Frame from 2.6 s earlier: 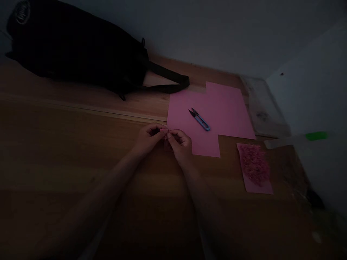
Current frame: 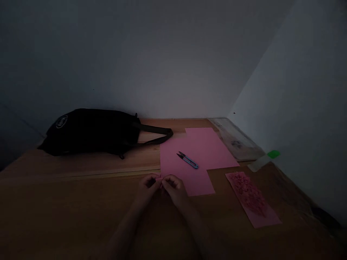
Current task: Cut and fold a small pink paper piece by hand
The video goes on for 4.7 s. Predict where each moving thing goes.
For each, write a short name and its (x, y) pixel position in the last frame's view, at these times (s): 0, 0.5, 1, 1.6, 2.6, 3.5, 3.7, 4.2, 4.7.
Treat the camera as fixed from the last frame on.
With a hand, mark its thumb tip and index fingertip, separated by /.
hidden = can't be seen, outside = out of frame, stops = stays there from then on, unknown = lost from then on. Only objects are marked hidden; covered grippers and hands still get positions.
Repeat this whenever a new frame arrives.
left hand: (163, 180)/(160, 181) (162, 178)/(160, 185) (162, 179)/(160, 184) (162, 179)/(160, 185) (162, 179)/(163, 182) (163, 179)/(160, 189) stops

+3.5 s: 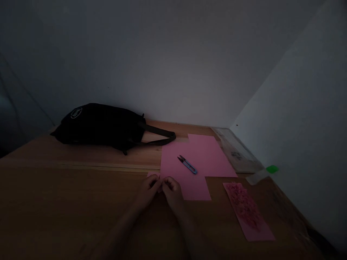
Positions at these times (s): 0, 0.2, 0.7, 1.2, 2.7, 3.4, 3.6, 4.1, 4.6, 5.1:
left hand: (162, 179)/(159, 188) (162, 180)/(158, 190) (161, 180)/(158, 189) (162, 179)/(158, 189) (162, 179)/(159, 189) (162, 179)/(158, 190) (162, 179)/(158, 190) (162, 178)/(159, 188) (162, 179)/(159, 183) (161, 179)/(161, 180)

